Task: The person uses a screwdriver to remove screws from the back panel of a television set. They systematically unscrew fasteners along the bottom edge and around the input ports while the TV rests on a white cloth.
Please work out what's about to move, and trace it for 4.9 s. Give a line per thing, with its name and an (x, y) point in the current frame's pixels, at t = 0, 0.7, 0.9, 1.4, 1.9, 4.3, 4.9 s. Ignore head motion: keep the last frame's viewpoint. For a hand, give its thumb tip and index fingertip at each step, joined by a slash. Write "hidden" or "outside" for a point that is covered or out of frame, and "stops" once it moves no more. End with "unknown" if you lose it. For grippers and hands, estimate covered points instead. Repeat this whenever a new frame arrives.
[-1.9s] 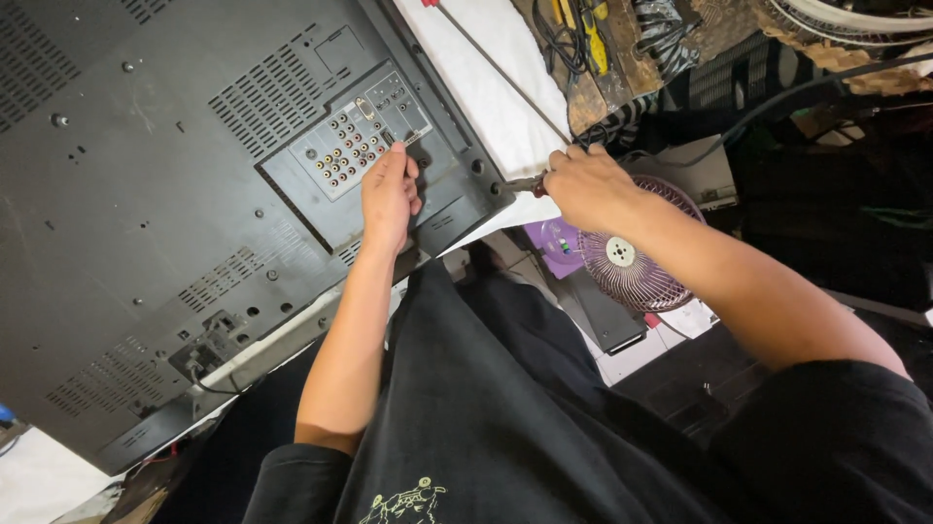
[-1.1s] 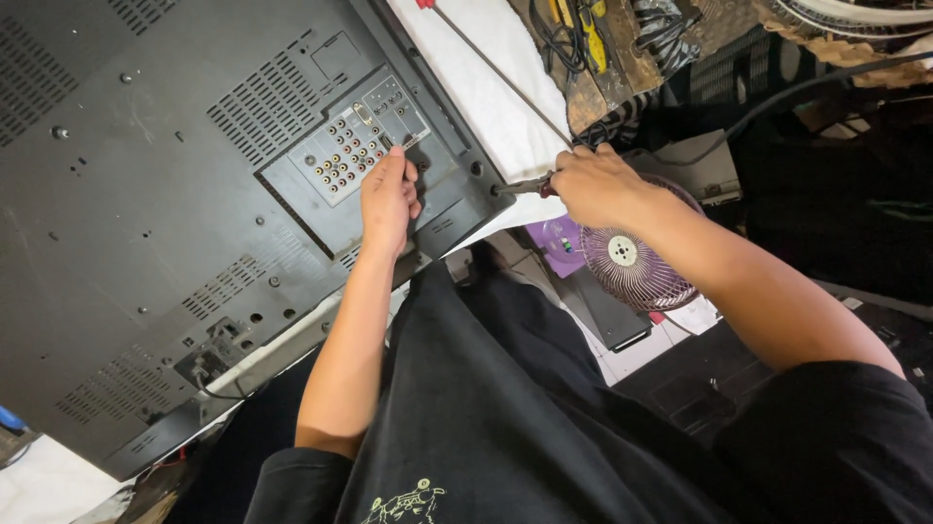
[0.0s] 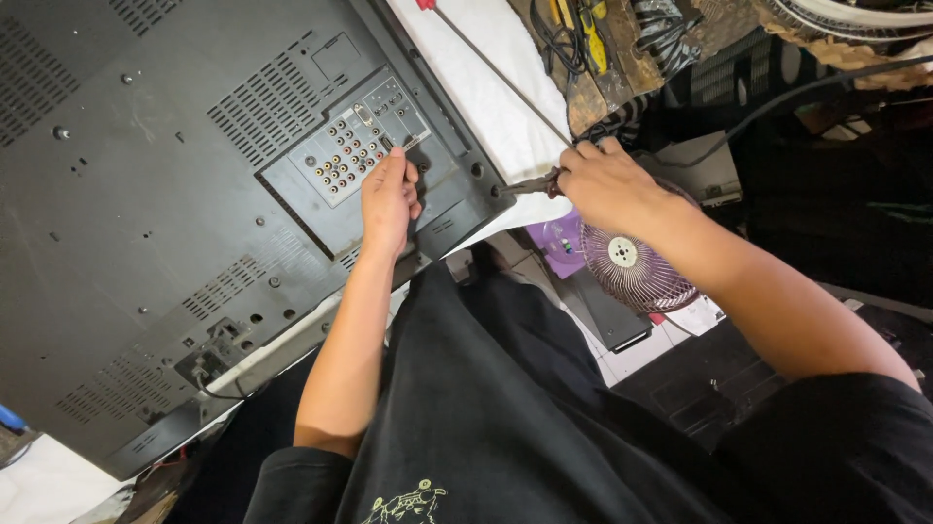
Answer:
long screwdriver with red and black handle: (464, 38) (464, 38) (464, 38) (464, 38) (464, 38) hidden (224, 346)
metal pliers with dark handles: (544, 185) (522, 181) (528, 181) (532, 188) (540, 185) hidden (525, 57)
left hand: (397, 149)/(416, 180) (392, 150)/(412, 179) (393, 149)/(414, 178) (394, 150)/(414, 179) (395, 150)/(417, 178) outside (122, 385)/(136, 354)
right hand: (571, 193)/(575, 190) (550, 180)/(550, 171) (556, 181)/(558, 178) (558, 190)/(564, 192) (562, 193)/(565, 190) unknown

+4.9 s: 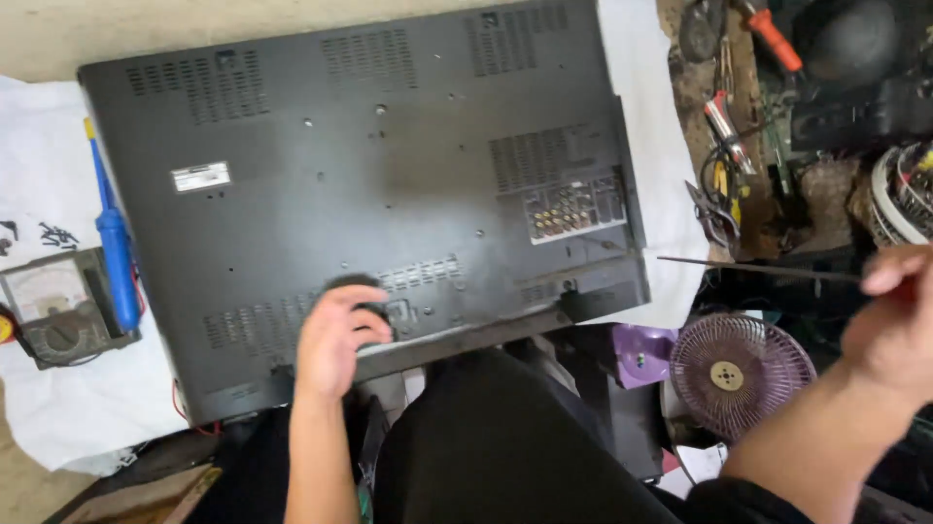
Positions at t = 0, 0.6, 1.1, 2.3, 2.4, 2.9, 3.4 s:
long screwdriver with red and black handle: (838, 277) outside outside outside outside outside outside
left hand: (356, 315)/(377, 294) (749, 286)/(740, 243) (590, 222)/(601, 193) (585, 234)/(611, 183) (585, 233)/(612, 182) (592, 224)/(614, 181) (616, 210)/(622, 169)
right hand: outside/(852, 288) (889, 282)/(874, 247) outside outside outside outside outside

